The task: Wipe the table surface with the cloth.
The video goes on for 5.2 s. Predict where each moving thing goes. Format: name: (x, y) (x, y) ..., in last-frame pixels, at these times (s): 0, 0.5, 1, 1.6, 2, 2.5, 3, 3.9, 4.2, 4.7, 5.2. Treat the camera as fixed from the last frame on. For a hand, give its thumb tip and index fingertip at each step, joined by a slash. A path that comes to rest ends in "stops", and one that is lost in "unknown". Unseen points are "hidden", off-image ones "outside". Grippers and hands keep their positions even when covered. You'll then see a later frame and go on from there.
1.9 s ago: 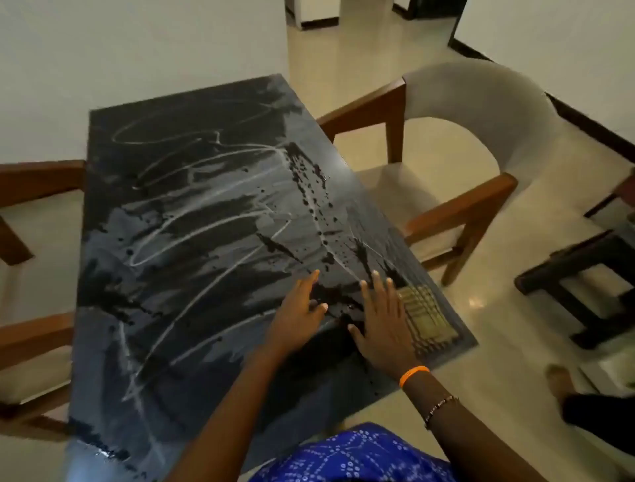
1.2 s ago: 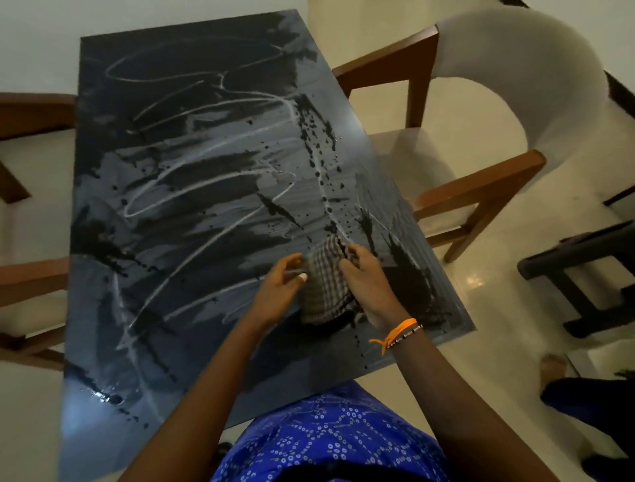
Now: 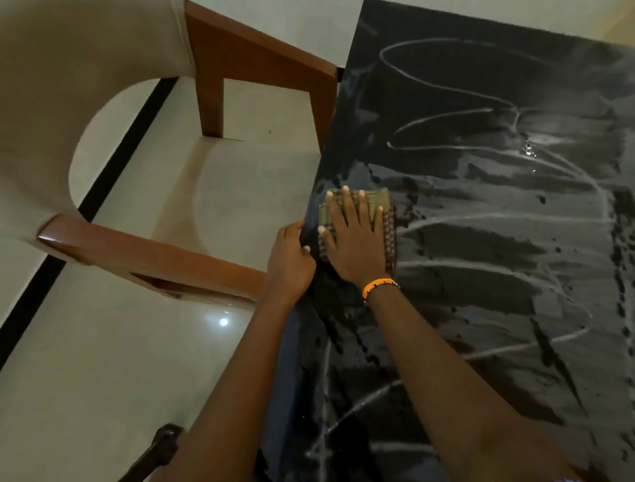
olive checkered cloth: (357, 227) (406, 175) (390, 183) (573, 234) (481, 203) outside outside outside outside (419, 245) (325, 169)
left hand: (303, 244)/(303, 220) (307, 222)/(312, 194) (304, 222)/(306, 192) (429, 250)/(421, 214) (475, 273)/(466, 232) (601, 329)/(590, 277) (611, 336)/(606, 284) outside (565, 340)/(561, 299) (361, 289)/(349, 251) (289, 289)/(292, 260)
right hand: (323, 228)/(332, 197) (383, 178)/(388, 149) (363, 186)/(375, 157) (546, 233)/(561, 206) (445, 212)/(445, 180) outside (621, 299)/(611, 259) outside outside (383, 249)/(387, 212) (302, 188)/(313, 182)

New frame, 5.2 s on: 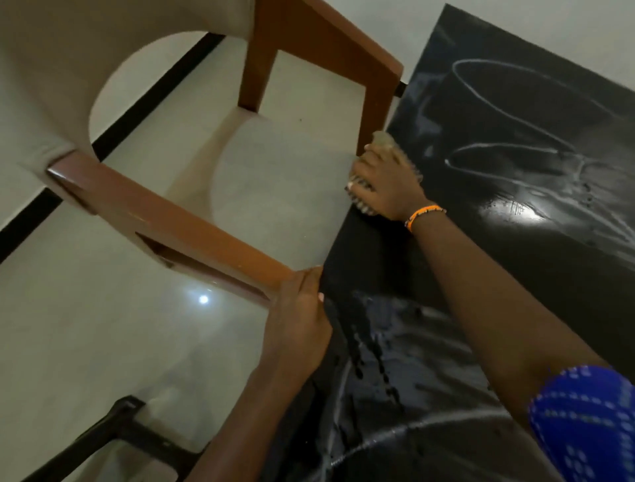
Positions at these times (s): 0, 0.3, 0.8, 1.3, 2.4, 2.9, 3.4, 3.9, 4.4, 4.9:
olive checkered cloth: (383, 171) (367, 195) (345, 284) (517, 329) outside outside outside outside outside (312, 371)
left hand: (317, 293)/(326, 262) (282, 284)/(294, 276) (282, 299)/(298, 284) (302, 350)/(301, 283) (511, 463)/(520, 411) outside outside outside outside/(494, 448) (236, 444)/(235, 387)
right hand: (349, 186)/(359, 181) (332, 212)/(346, 214) (307, 304)/(311, 256) (482, 322)/(514, 298) outside outside outside outside outside/(565, 436) (274, 403)/(285, 346)

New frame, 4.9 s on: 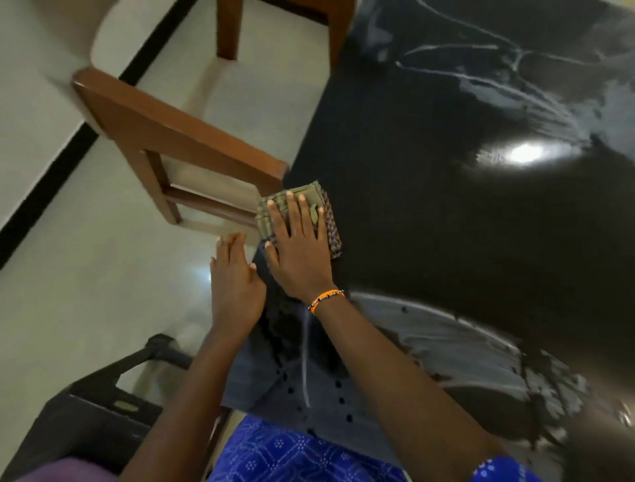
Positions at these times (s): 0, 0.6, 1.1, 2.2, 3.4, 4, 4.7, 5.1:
olive checkered cloth: (298, 221) (295, 196) (281, 220) (417, 278) (573, 382) (549, 384) outside outside
left hand: (246, 267)/(241, 233) (217, 260)/(240, 246) (211, 272)/(232, 261) (246, 300)/(254, 270) (411, 378)/(420, 341) (487, 408)/(496, 357) (564, 457)/(578, 403) (566, 462)/(573, 413)
right hand: (271, 242)/(275, 206) (265, 216)/(276, 202) (253, 241)/(260, 228) (392, 286)/(408, 251) (545, 362)/(574, 339) (525, 377)/(532, 344) (630, 372)/outside outside

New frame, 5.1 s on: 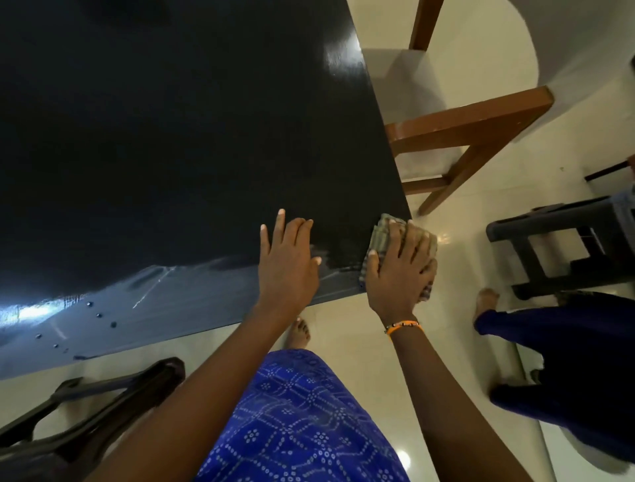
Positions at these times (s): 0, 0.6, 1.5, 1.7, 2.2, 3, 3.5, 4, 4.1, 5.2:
olive checkered cloth: (399, 256) (117, 287) outside outside (76, 347) (240, 295) (258, 292) (338, 278) (368, 270) (411, 244)
left hand: (319, 251)/(308, 210) (14, 372)/outside outside outside outside (106, 376)/(115, 348) (184, 358)/(179, 332) (292, 334)/(297, 314) (309, 334)/(316, 313) (369, 294)/(370, 282)
right hand: (374, 252)/(396, 226) (79, 310)/(84, 261) outside outside (72, 385)/(41, 347) (240, 327)/(205, 291) (244, 325)/(224, 289) (323, 303)/(303, 273) (351, 292)/(335, 265) (399, 230)/(423, 210)

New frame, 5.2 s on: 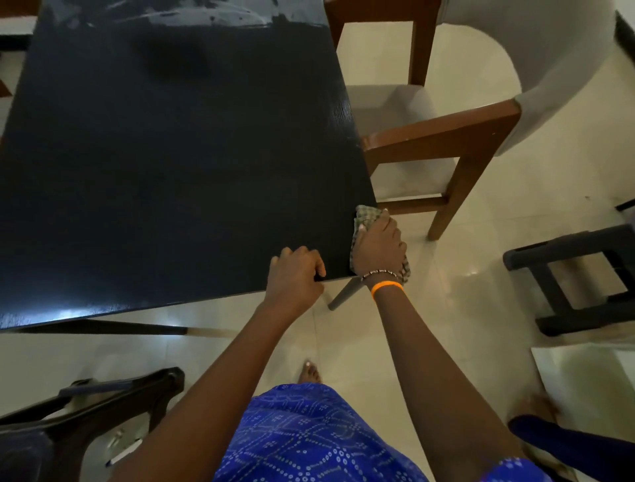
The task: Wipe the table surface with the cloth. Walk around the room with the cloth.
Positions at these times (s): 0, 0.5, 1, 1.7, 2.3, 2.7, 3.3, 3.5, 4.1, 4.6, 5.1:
olive checkered cloth: (377, 241) (355, 155) (373, 254) hidden hidden outside outside (5, 163) (8, 213) outside outside
left hand: (325, 279)/(326, 268) (321, 264)/(318, 258) (324, 267)/(316, 262) (184, 316)/(178, 329) outside outside outside outside outside outside outside
right hand: (364, 226)/(388, 209) (351, 148)/(370, 135) (374, 249)/(388, 240) unknown

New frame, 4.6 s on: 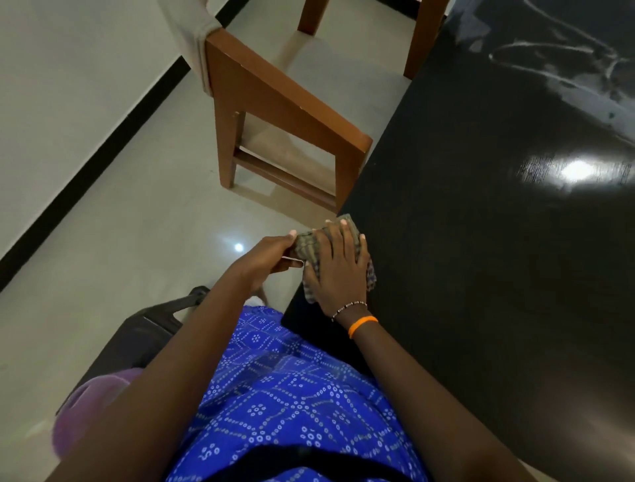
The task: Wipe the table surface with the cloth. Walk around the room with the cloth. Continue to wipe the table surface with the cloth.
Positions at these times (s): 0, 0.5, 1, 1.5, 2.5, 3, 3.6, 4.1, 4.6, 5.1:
olive checkered cloth: (333, 254) (184, 166) (70, 62) outside outside outside outside outside outside outside
left hand: (295, 233)/(308, 247) (189, 157)/(194, 153) (41, 31)/(46, 27) outside outside outside outside outside outside outside
right hand: (309, 262)/(319, 235) (184, 165)/(198, 144) (80, 43)/(84, 65) outside outside outside outside outside outside outside

